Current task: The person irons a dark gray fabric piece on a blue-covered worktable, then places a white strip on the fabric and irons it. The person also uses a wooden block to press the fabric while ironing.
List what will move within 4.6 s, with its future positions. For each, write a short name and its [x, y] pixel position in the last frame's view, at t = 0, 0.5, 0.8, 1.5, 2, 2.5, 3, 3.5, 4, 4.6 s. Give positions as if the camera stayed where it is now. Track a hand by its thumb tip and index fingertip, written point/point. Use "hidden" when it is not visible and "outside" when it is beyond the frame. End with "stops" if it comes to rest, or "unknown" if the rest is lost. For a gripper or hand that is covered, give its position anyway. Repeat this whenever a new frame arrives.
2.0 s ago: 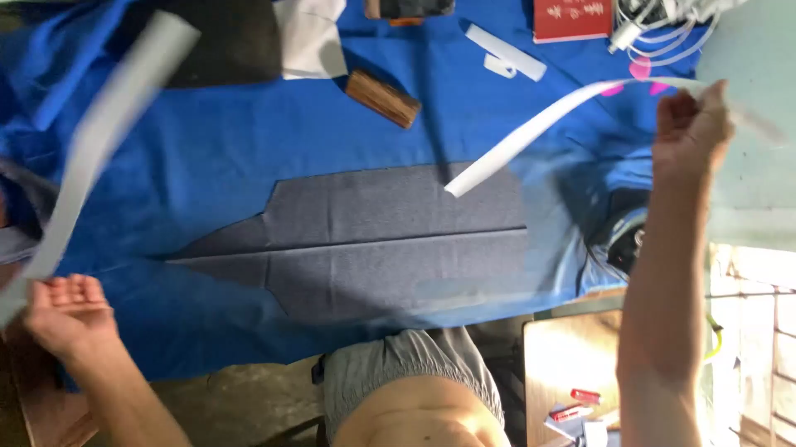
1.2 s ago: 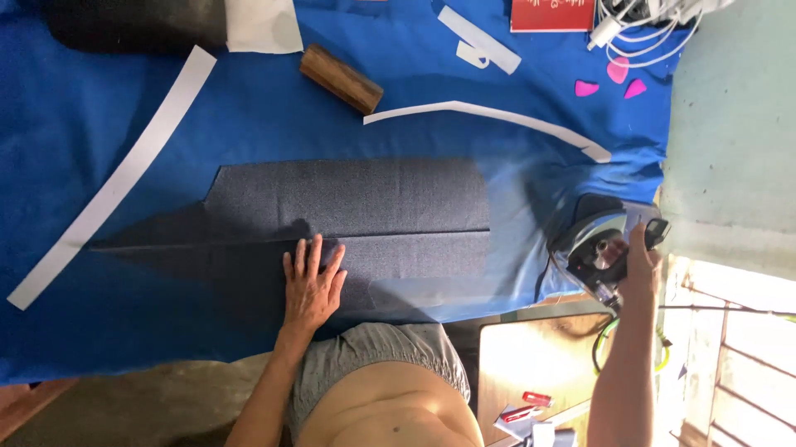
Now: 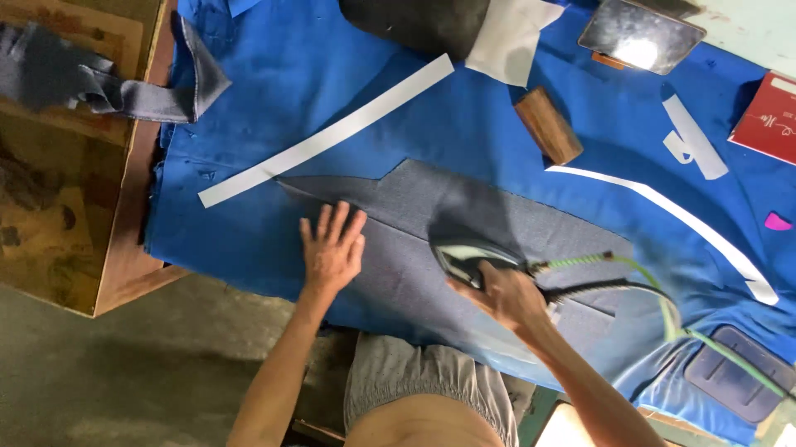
black and silver steam iron: [485, 267] [348, 209] [329, 199] [314, 203] [319, 207] [334, 216] [299, 201] [364, 232] [385, 225] [381, 207]
left hand: [357, 235]/[364, 213] [259, 195]/[248, 178] [219, 193]/[201, 173] [210, 218]/[190, 201] [211, 229]/[195, 212] [229, 230]/[214, 213] [224, 229]/[211, 210] [309, 229]/[297, 206] [315, 222]/[314, 198] [313, 221]/[313, 196]
right hand: [454, 291]/[483, 287] [305, 230]/[348, 226] [278, 221]/[325, 219] [277, 217]/[324, 223] [283, 221]/[328, 225] [295, 238]/[343, 240] [254, 214]/[307, 217] [345, 255]/[356, 246] [350, 226]/[386, 237] [349, 187]/[383, 214]

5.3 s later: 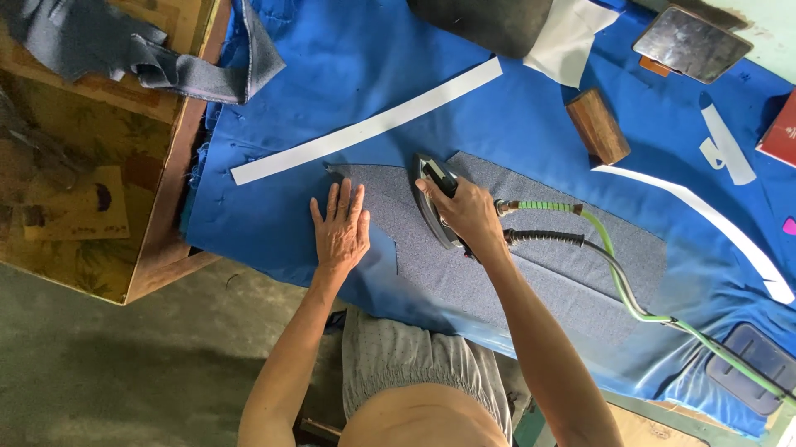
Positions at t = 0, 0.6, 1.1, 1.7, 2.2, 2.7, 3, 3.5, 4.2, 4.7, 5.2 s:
black and silver steam iron: [448, 202] [411, 207] [466, 244] [545, 258] [498, 227] [558, 269] [541, 268] [525, 261] [639, 311] [588, 265] [578, 280]
left hand: [365, 212]/[363, 185] [355, 210]/[339, 182] [413, 199]/[404, 173] [435, 203]/[424, 173] [410, 209]/[402, 183] [406, 222]/[390, 195] [395, 219]/[377, 193] [445, 229]/[437, 202] [475, 235]/[472, 207] [451, 227]/[436, 206] [452, 228]/[439, 207]
right hand: [419, 182]/[445, 208] [383, 234]/[406, 229] [431, 255]/[460, 256] [523, 240]/[534, 265] [458, 229]/[487, 239] [529, 286]/[554, 288] [512, 296]/[535, 288] [494, 275]/[515, 277] [616, 326]/[634, 328] [558, 280]/[583, 284] [546, 295]/[569, 297]

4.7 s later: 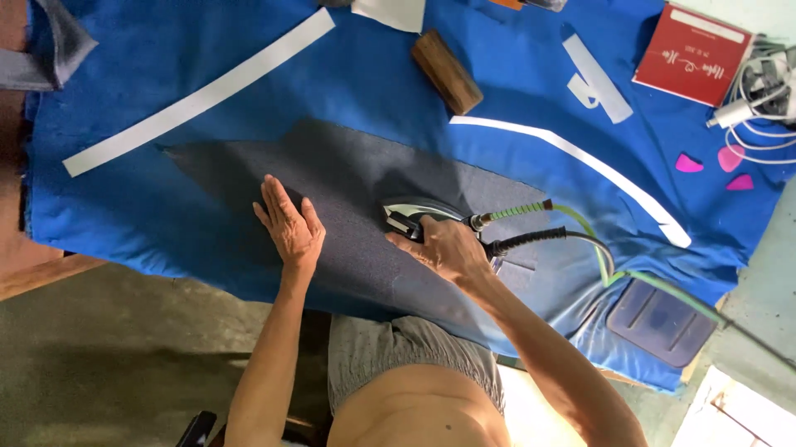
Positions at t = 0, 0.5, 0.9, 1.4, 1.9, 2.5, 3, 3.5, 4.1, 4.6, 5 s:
black and silver steam iron: [430, 226] [423, 243] [509, 269] [539, 269] [504, 257] [457, 250] [326, 206] [491, 253] [561, 277] [573, 272] [582, 269]
wide white strip: [205, 98] [205, 98] [205, 98] [205, 98] [205, 98] [205, 98] [205, 98] [205, 98] [205, 98] [230, 99] [265, 143]
left hand: [304, 200]/[275, 178] [304, 200]/[278, 179] [358, 209]/[340, 182] [359, 207]/[339, 182] [372, 239]/[363, 210] [326, 237]/[316, 208] [263, 201]/[247, 171] [354, 204]/[348, 173] [357, 204]/[353, 172] [244, 109]/[219, 80] [262, 146]/[267, 144]
right hand: [395, 245]/[431, 247] [383, 262]/[422, 262] [474, 279]/[499, 288] [507, 275]/[534, 290] [471, 289]/[497, 280] [426, 287]/[454, 273] [277, 236]/[319, 232] [457, 248]/[481, 268] [574, 251]/[565, 280] unknown

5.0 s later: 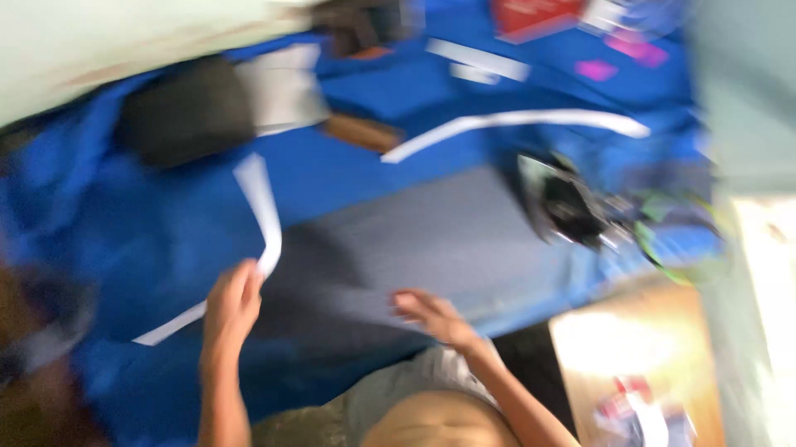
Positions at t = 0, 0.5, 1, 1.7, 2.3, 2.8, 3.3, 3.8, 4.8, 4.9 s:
wide white strip: [259, 271] [375, 331] [391, 323] [377, 305] [383, 300] [379, 304] [373, 307] [393, 299] [380, 303] [380, 303]
left hand: [257, 277]/[259, 273] [381, 331]/[386, 326] [369, 338]/[374, 316] [283, 331]/[273, 333] [276, 325]/[270, 329] [270, 330]/[267, 339] [267, 327]/[257, 330] [440, 306]/[443, 283] stops
right hand: [408, 295]/[396, 294] [473, 285]/[471, 286] [499, 274]/[490, 277] [500, 264]/[520, 267] [506, 268]/[517, 259] [503, 270]/[512, 260] [503, 270]/[512, 261] [504, 268]/[516, 260] [538, 188]/[566, 193] [537, 186]/[559, 197]

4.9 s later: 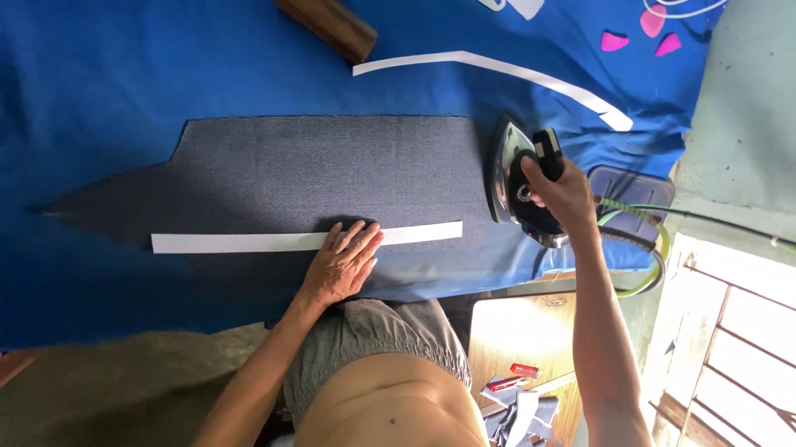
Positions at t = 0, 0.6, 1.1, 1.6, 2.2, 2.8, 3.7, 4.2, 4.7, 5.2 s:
black and silver steam iron: [527, 181] [462, 249] [448, 240] [451, 236] [450, 237] [450, 237] [450, 237] [449, 236] [443, 236] [398, 239]
left hand: [373, 259]/[384, 237] [373, 261]/[383, 237] [342, 262]/[348, 241] [286, 277]/[285, 255] [281, 276]/[283, 254] [281, 276]/[281, 252] [279, 279]/[277, 256] [281, 275]/[273, 250] stops
right hand: [520, 163]/[536, 182] [454, 270]/[470, 258] [452, 276]/[454, 261] [458, 272]/[459, 260] [457, 275]/[457, 260] [457, 275]/[460, 260] [453, 273]/[455, 260] [453, 274]/[458, 259] [447, 274]/[451, 261] [397, 284]/[406, 265]

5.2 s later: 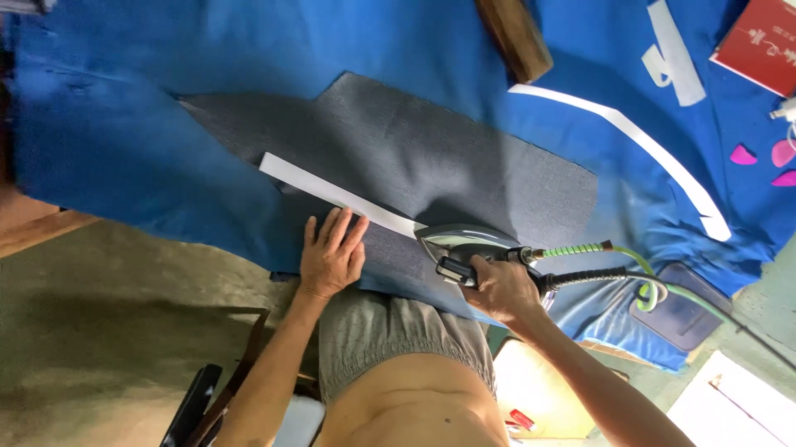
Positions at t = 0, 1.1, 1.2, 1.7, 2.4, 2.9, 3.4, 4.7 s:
black and silver steam iron: [473, 253] [457, 244] [458, 245] [458, 245] [414, 230] [407, 233] [404, 231] [401, 227]
left hand: [360, 241]/[370, 218] [337, 227]/[342, 204] [337, 226]/[341, 203] [336, 226]/[339, 202] [319, 214]/[329, 197] [312, 217]/[323, 197] [308, 218]/[318, 196] [260, 179]/[266, 156]
right hand: [464, 295]/[479, 281] [452, 287]/[464, 272] [453, 287]/[464, 272] [450, 287]/[462, 273] [385, 263]/[400, 253] [389, 274]/[405, 256] [390, 271]/[407, 257] [383, 265]/[402, 253]

